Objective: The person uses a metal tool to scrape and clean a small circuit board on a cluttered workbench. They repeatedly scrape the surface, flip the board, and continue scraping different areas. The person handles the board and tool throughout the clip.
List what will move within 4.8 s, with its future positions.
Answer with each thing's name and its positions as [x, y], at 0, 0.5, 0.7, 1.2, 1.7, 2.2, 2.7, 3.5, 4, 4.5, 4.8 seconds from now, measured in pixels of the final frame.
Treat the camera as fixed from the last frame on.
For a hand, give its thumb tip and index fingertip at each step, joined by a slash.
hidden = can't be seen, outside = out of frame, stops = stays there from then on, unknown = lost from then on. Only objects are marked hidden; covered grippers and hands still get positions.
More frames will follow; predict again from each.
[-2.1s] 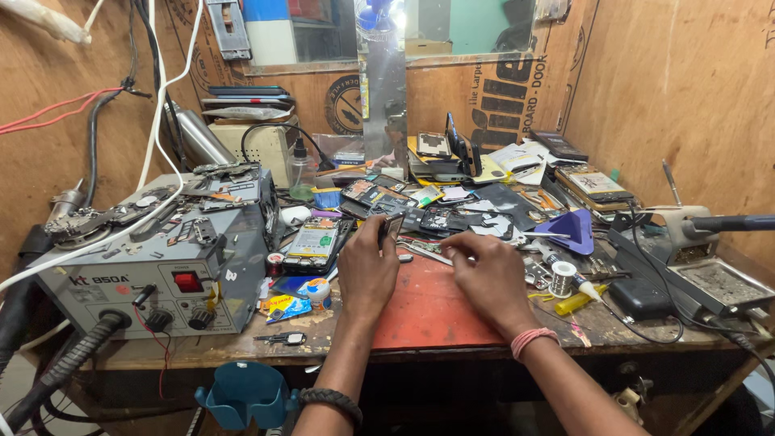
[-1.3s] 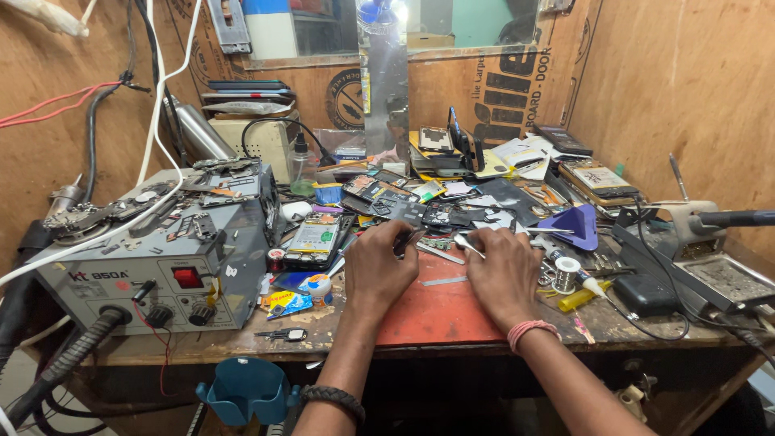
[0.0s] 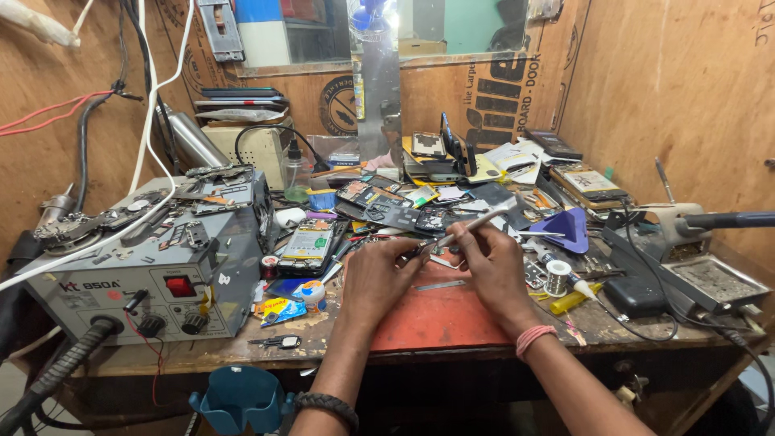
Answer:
metal scalpel-like scraping tool: [470, 225] [453, 237] [461, 230] [461, 236] [463, 235] [453, 238] [460, 233] stops
right hand: [456, 227]/[449, 232] [428, 251]/[428, 242] [435, 244]/[435, 235] [436, 246]/[436, 239] [441, 244]/[443, 237] [433, 248]/[436, 243] [439, 242]/[445, 235] stops

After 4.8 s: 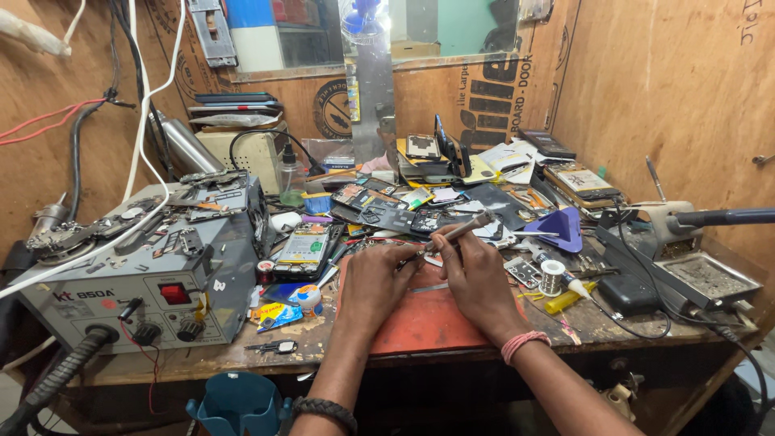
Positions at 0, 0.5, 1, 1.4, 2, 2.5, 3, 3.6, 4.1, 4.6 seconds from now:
metal scalpel-like scraping tool: [458, 231] [458, 232] [457, 234] [459, 231] [469, 225] [465, 227] [447, 231] [435, 258] [457, 240] [457, 240]
small dark rectangular phone panel: [408, 258] [408, 259] [406, 259] [407, 260] [389, 230] [362, 232] hidden hidden hidden hidden
thin flat metal blade: [429, 288] [429, 288] [429, 288] [429, 288] [429, 288] [429, 288] [429, 288] [426, 281] [421, 274] [421, 274]
left hand: [420, 261]/[422, 247] [420, 260]/[422, 246] [421, 259]/[421, 247] [421, 261]/[423, 247] [397, 241]/[398, 232] [361, 237]/[357, 227] [371, 245]/[362, 251] [402, 256]/[411, 240] [410, 260]/[412, 243] [413, 258]/[400, 227]
right hand: [435, 241]/[438, 238] [432, 245]/[432, 239] [431, 244]/[429, 238] [432, 244]/[432, 239] [447, 233]/[449, 235] [444, 234]/[446, 237] [449, 240]/[452, 247] [450, 268]/[450, 254] [465, 256]/[460, 254] [463, 255]/[460, 252]

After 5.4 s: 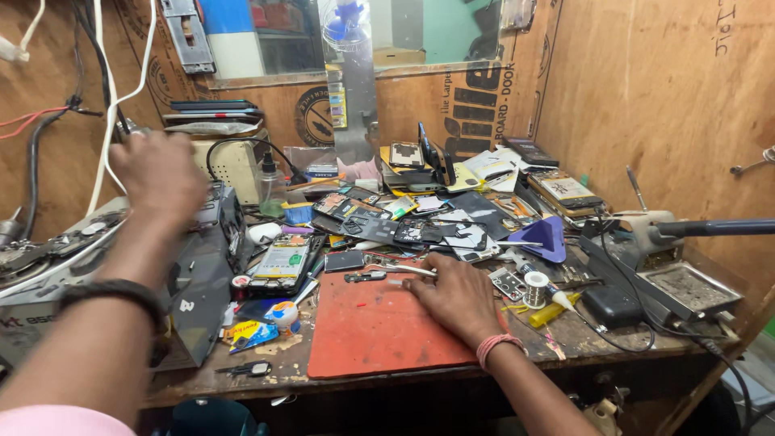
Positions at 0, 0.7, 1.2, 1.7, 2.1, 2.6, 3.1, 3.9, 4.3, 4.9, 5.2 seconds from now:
metal scalpel-like scraping tool: [412, 270] [412, 270] [415, 269] [425, 251] [445, 235] [463, 229] [479, 221] [455, 248] stops
small dark circuit board with silver shields: hidden hidden hidden [278, 97] [341, 186] [409, 284] [413, 279] [409, 275] stops
left hand: [184, 165]/[185, 151] [210, 186]/[215, 173] [169, 175]/[187, 156] [259, 105]/[278, 87] [408, 276]/[427, 268] [381, 275]/[391, 264] [414, 291]/[401, 268] [404, 285]/[403, 256] stops
right hand: [407, 284]/[424, 278] [413, 278]/[427, 273] [416, 277]/[430, 272] [427, 260]/[441, 274] [445, 246]/[457, 262] [458, 237]/[453, 252] [468, 227]/[452, 250] [424, 258]/[423, 256] [421, 261]/[420, 260] [421, 264]/[422, 264] [424, 262]/[427, 270]

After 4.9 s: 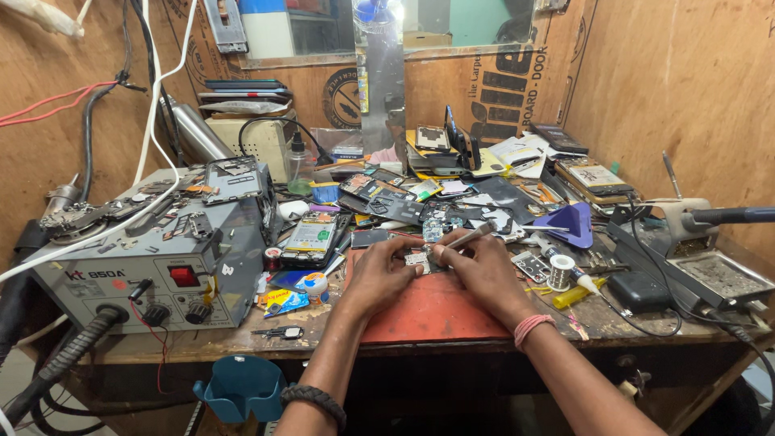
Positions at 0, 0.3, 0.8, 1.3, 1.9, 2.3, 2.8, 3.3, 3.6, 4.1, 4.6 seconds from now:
metal scalpel-like scraping tool: [467, 237] [468, 235] [468, 236] [473, 232] [480, 231] [478, 242] [477, 247] [478, 246] [491, 209] [455, 235] [432, 253]
small dark circuit board with silver shields: [423, 260] [423, 259] [423, 259] [425, 261] [421, 263] [420, 262] [420, 261] [418, 261] [413, 257] [398, 243] [405, 254]
left hand: [424, 272]/[420, 241] [423, 272]/[419, 238] [425, 271]/[419, 237] [422, 272]/[421, 238] [419, 272]/[423, 237] [425, 268]/[417, 239] [421, 270]/[418, 237] [419, 271]/[418, 237] [409, 254]/[398, 231] [389, 242]/[387, 231] [401, 253]/[394, 246]
right hand: [438, 249]/[440, 250] [442, 247]/[444, 255] [441, 255]/[442, 262] [447, 249]/[447, 258] [461, 230]/[459, 247] [450, 248]/[453, 248] [449, 253]/[446, 261] [453, 251]/[452, 257] [486, 219]/[493, 232] [459, 255]/[454, 233] [442, 258]/[446, 252]

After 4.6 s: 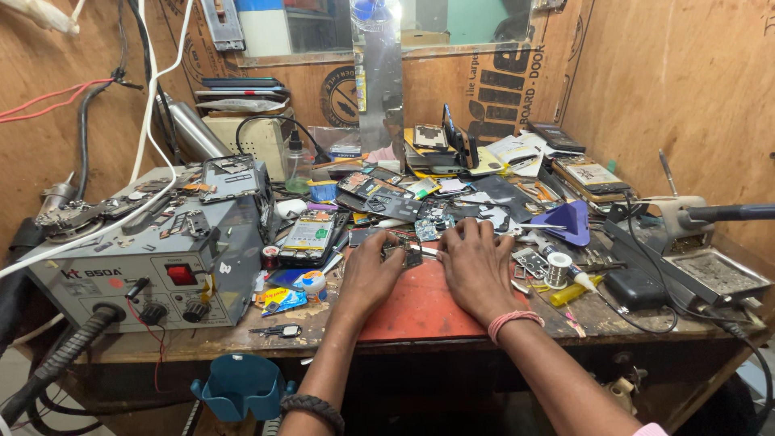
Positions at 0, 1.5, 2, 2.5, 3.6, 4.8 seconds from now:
metal scalpel-like scraping tool: [430, 251] [429, 227] [438, 213] [457, 236] hidden hidden
left hand: [399, 251]/[393, 244] [403, 258]/[398, 241] [407, 257]/[400, 243] [401, 259]/[409, 233] stops
right hand: [440, 256]/[444, 250] [441, 231]/[441, 224] [459, 228]/[457, 208] [440, 232]/[449, 236] [438, 249]/[432, 232] [441, 249]/[438, 241]

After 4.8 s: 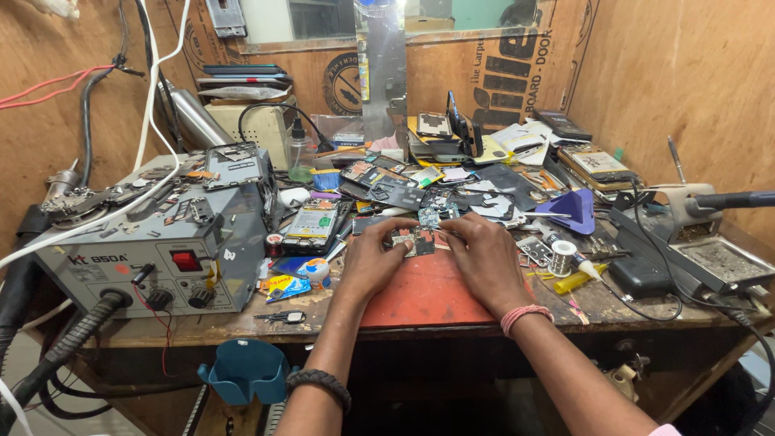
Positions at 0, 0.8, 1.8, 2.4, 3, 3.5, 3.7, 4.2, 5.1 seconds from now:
right hand: [446, 235]/[443, 227] [443, 236]/[440, 228] [446, 234]/[439, 228] [446, 237]/[440, 230] [439, 238]/[439, 232] [432, 241]/[427, 236] stops

